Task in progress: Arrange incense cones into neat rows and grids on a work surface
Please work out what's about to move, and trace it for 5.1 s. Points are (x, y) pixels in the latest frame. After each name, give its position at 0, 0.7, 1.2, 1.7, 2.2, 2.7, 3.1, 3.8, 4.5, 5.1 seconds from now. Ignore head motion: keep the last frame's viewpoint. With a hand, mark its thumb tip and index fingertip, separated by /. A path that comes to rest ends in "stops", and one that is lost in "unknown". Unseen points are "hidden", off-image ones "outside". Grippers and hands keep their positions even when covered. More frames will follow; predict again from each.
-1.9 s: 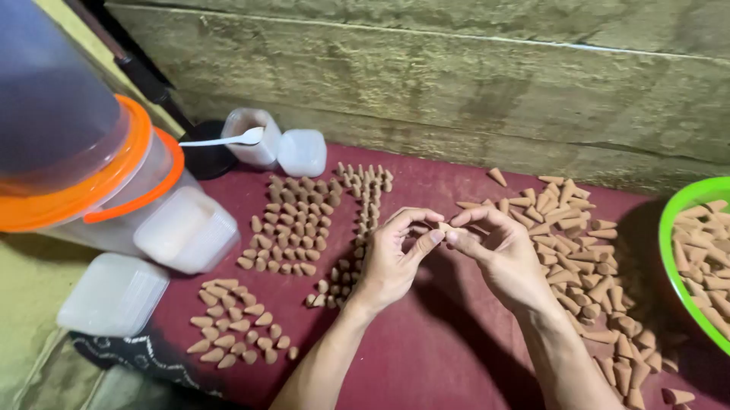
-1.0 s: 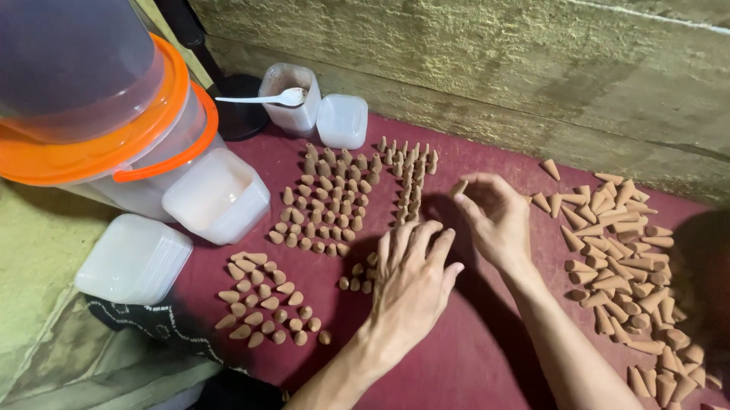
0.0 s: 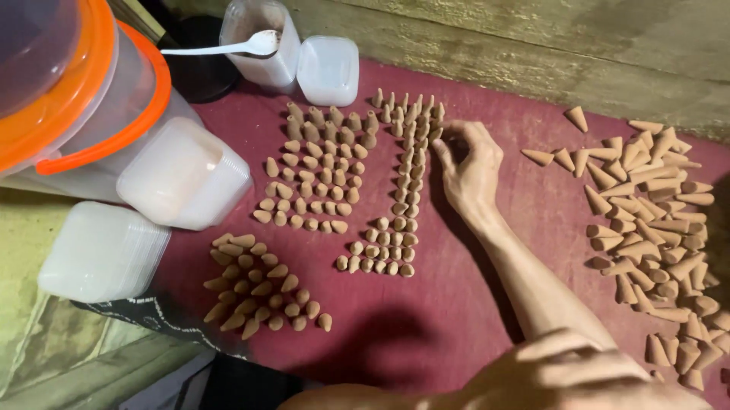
small tan incense cone: hidden hidden hidden hidden hidden hidden hidden (647, 163) (468, 160) (435, 150)
right hand: (435, 143)/(440, 130) (442, 152)/(456, 130) (600, 171)/(619, 159) (666, 170)/(666, 163) (663, 153)/(648, 162) (655, 147)/(640, 155) (677, 168)/(661, 162) (622, 173)/(635, 149) (457, 167)/(463, 145) (433, 161)/(437, 145)

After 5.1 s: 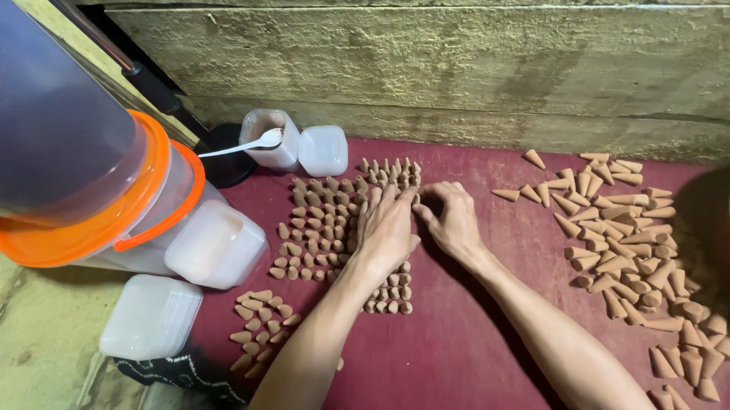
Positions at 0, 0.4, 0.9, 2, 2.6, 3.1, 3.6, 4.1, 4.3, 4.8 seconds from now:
small tan incense cone: hidden hidden hidden hidden hidden (719, 290) (643, 296) (528, 246) (492, 228) (430, 207)
left hand: (419, 244)/(412, 192) (423, 240)/(413, 193) (421, 241)/(412, 194) (685, 317)/(693, 286) (660, 277)/(648, 259) (699, 295)/(701, 279) (622, 301)/(638, 288) (523, 282)/(524, 239) (494, 276)/(487, 226) (439, 257)/(425, 207)
right hand: (417, 209)/(419, 195) (418, 208)/(421, 197) (419, 211)/(426, 194) (703, 328)/(698, 306) (685, 326)/(687, 305) (712, 310)/outside (622, 301)/(630, 278) (521, 252)/(524, 237) (488, 236)/(489, 223) (431, 213)/(430, 205)

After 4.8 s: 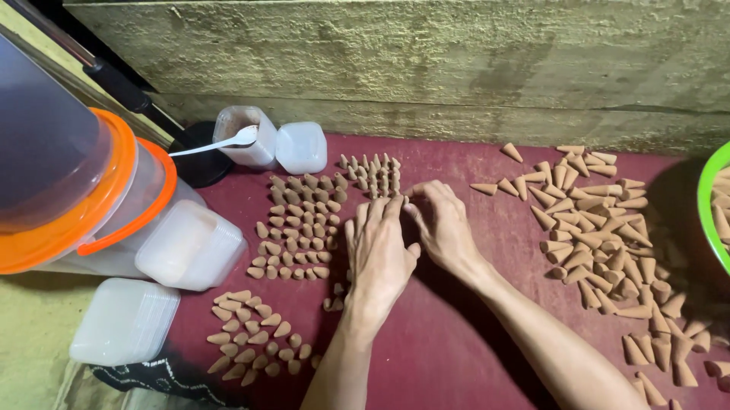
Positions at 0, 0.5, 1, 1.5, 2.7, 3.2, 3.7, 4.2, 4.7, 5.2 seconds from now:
small tan incense cone: hidden hidden hidden hidden hidden hidden (710, 313) (670, 310) (501, 250) (407, 213)
left hand: (415, 250)/(400, 200) (406, 247)/(395, 200) (405, 247)/(393, 202) (403, 252)/(399, 200) (643, 316)/(654, 293) (664, 315)/(669, 290) (653, 298)/(690, 267) (653, 316)/(680, 302) (490, 269)/(506, 237) (391, 255)/(395, 204)
right hand: (406, 206)/(405, 198) (401, 211)/(399, 203) (401, 213)/(397, 202) (413, 215)/(412, 203) (684, 321)/(695, 308) (671, 313)/(669, 309) (705, 325)/(712, 323) (661, 316)/(669, 302) (501, 255)/(507, 237) (405, 222)/(406, 204)

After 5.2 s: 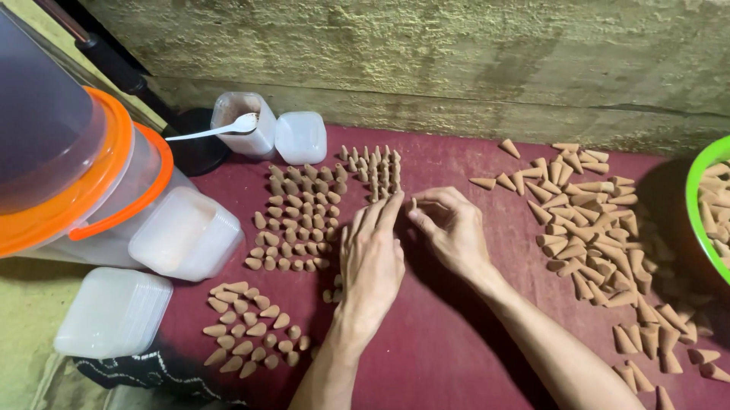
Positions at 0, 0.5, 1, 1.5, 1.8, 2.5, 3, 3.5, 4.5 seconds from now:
small tan incense cone: (413, 204) (401, 207) (403, 208) (397, 209) stops
left hand: (396, 245)/(402, 194) (408, 251)/(398, 201) (404, 250)/(398, 205) (405, 247)/(391, 197) (405, 247)/(389, 197) (403, 246)/(391, 194) (403, 246)/(394, 190) (465, 245)/(471, 217) (623, 201)/(625, 187)
right hand: (410, 213)/(412, 195) (399, 216)/(400, 204) (399, 219)/(401, 204) (408, 220)/(404, 197) (405, 219)/(401, 198) (404, 218)/(402, 198) (404, 218)/(403, 194) (471, 219)/(472, 202) (627, 247)/(649, 215)

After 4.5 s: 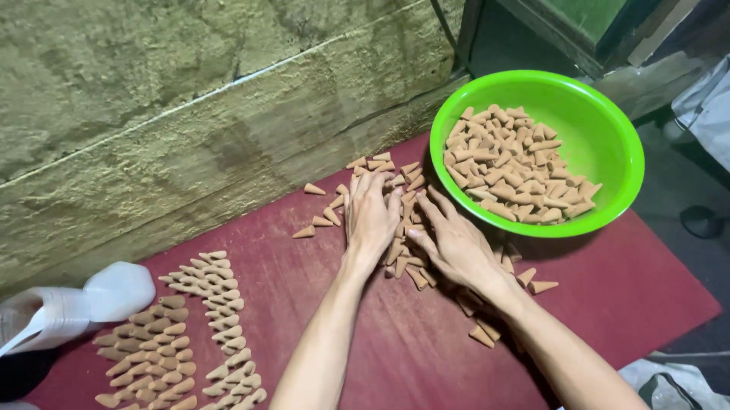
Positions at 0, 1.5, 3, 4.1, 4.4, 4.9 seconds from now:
small tan incense cone: hidden (364, 268) (243, 313) stops
left hand: (398, 194)/(395, 181) (366, 278)/(359, 267) (256, 347)/(227, 318) (257, 352)/(211, 321) stops
right hand: (411, 234)/(417, 197) (367, 279)/(358, 261) (242, 323)/(241, 310) (267, 303)/(222, 300) (269, 302)/(228, 294) (236, 291)/(231, 292)

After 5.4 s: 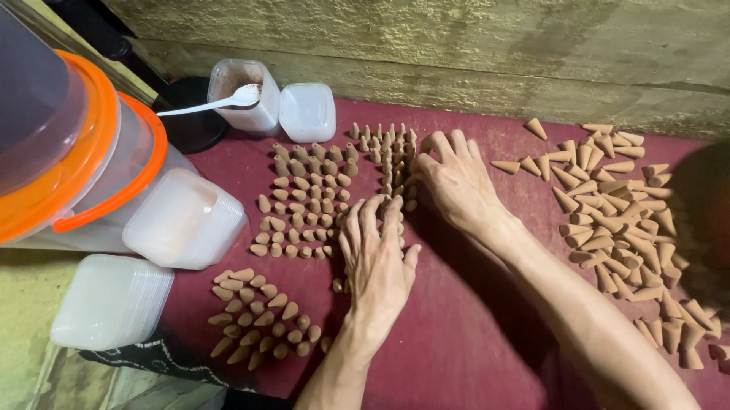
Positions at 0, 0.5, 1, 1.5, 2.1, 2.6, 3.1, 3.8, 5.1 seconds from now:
left hand: (414, 251)/(399, 200) (413, 252)/(397, 201) (415, 252)/(397, 200) (485, 258)/(478, 233) (623, 224)/(633, 203) (607, 142)/(626, 136) (615, 153)/(626, 151) (609, 240)/(618, 220) (569, 257)/(577, 239)
right hand: (419, 178)/(425, 173) (419, 177)/(423, 171) (426, 184)/(427, 174) (519, 285)/(522, 276) (644, 231)/(670, 204) (604, 237)/(634, 211) (585, 252)/(621, 219) (609, 251)/(652, 215) (582, 268)/(610, 233)

